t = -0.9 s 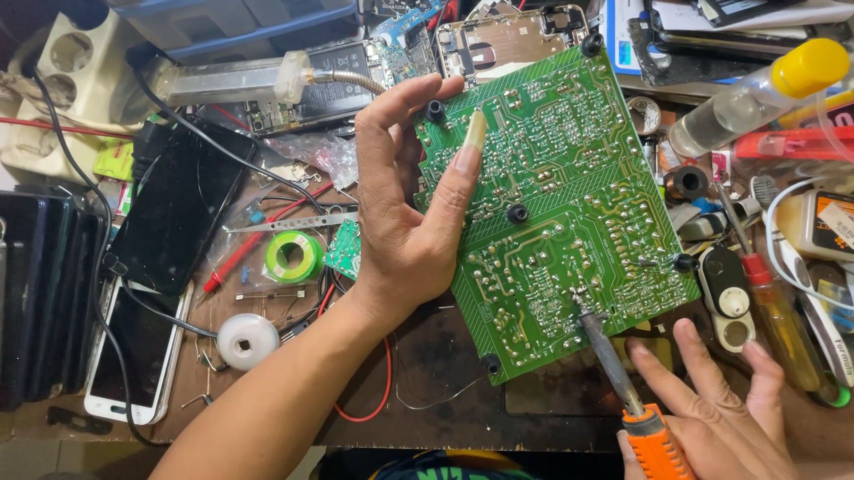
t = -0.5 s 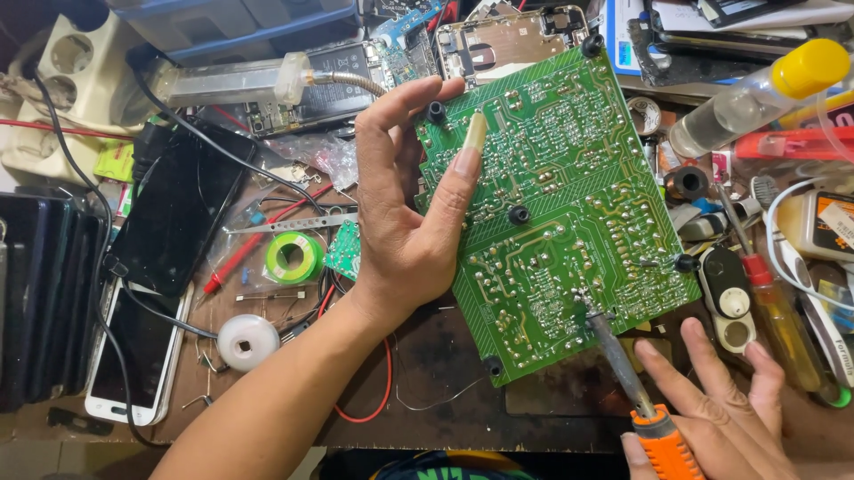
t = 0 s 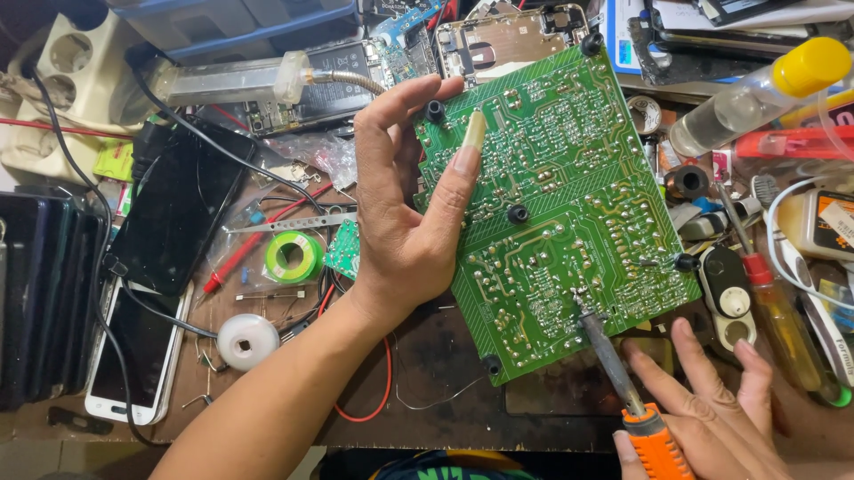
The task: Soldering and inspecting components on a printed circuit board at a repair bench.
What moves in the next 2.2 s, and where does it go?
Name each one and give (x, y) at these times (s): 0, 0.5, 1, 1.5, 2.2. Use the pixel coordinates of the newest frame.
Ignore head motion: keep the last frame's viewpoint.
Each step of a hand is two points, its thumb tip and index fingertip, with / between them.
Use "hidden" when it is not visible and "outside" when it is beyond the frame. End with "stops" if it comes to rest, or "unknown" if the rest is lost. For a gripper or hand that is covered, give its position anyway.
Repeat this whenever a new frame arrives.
large green circuit board: (550, 211) (548, 217) (553, 215) (620, 251) (641, 319)
orange soldering gun: (649, 432) (799, 379) (791, 345) outside outside
left hand: (466, 147)/(434, 87) (475, 149)/(441, 92) (477, 149)/(440, 83) (464, 231)/(435, 183) (522, 441)/(508, 442)
right hand: (629, 444)/(632, 430) (697, 367)/(726, 363) (658, 325)/(716, 327) (765, 283)/(845, 303) (761, 232)/(821, 238)

